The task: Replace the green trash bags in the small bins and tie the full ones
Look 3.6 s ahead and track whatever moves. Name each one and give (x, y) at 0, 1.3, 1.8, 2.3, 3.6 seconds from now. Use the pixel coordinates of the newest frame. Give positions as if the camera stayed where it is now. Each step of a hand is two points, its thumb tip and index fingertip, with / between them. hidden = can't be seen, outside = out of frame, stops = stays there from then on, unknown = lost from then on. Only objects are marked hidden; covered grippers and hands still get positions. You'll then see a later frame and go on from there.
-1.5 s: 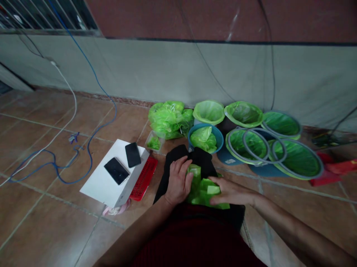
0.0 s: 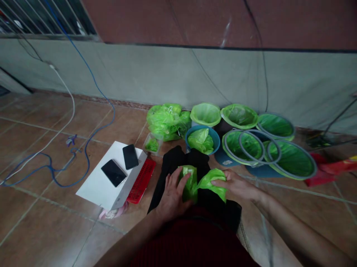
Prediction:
roll of green trash bags: (190, 183) (194, 177) (87, 189) hidden hidden
green trash bag: (214, 183) hidden hidden (222, 141) (199, 129)
left hand: (190, 201)/(190, 176) (196, 195)/(194, 165) (90, 183)/(81, 181) unknown

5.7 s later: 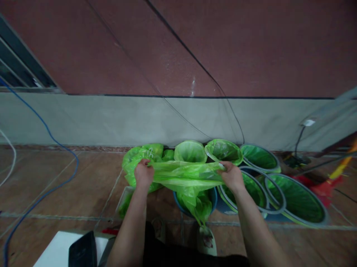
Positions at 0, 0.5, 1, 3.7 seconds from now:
green trash bag: (189, 180) (181, 193) (184, 214) (146, 191)
right hand: (217, 163)/(221, 157) (225, 187)/(228, 188) (231, 208)/(230, 204) unknown

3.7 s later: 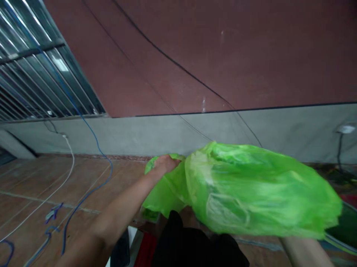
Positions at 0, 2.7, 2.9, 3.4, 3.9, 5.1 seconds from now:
green trash bag: (167, 189) (204, 183) (200, 185) (214, 190) (206, 193) hidden
left hand: (179, 160)/(169, 164) (197, 182)/(198, 172) (192, 185)/(194, 177) (214, 194)/(208, 203) (191, 178)/(192, 180) unknown

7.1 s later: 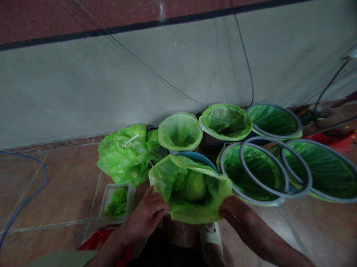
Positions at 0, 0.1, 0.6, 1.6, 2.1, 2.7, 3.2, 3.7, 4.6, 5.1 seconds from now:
green trash bag: (191, 190) (190, 185) (195, 188) (196, 185) (192, 182) (192, 182) (190, 196) (187, 198) (186, 195) (188, 185)
round blue bin: (192, 184) (192, 184) (192, 184) (192, 184) (192, 184) (190, 198) (189, 200) stops
left hand: (164, 205)/(165, 212) (163, 208)/(165, 214) (170, 191)/(164, 171) (194, 215)/(198, 202) (185, 208)/(188, 211) (161, 205)/(173, 204) (168, 221)/(175, 225) (171, 242)/(176, 226) (163, 177)/(158, 163) (170, 158)/(172, 160)
right hand: (224, 209)/(223, 217) (224, 210)/(222, 216) (218, 173)/(217, 167) (189, 163)/(189, 152) (198, 156)/(195, 154) (215, 154)/(216, 144) unknown

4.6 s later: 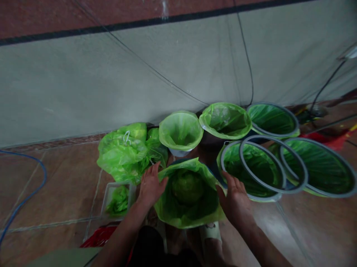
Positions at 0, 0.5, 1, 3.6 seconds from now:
green trash bag: (189, 194) (190, 185) (190, 193) (192, 200)
left hand: (165, 177)/(161, 163) (172, 158)/(173, 160) unknown
right hand: (218, 186)/(221, 174) (209, 160)/(208, 162) (211, 173)/(211, 172) unknown

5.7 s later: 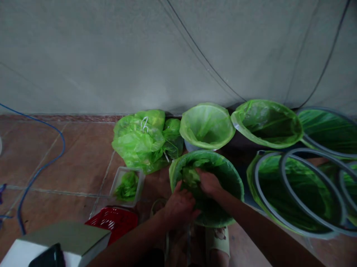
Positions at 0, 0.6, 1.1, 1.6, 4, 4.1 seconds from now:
crumpled green plastic bag: (192, 178) (199, 182) (202, 186) (202, 186) hidden hidden
right hand: (199, 179)/(196, 173) (201, 182)/(202, 169) (193, 192)/(192, 175) unknown

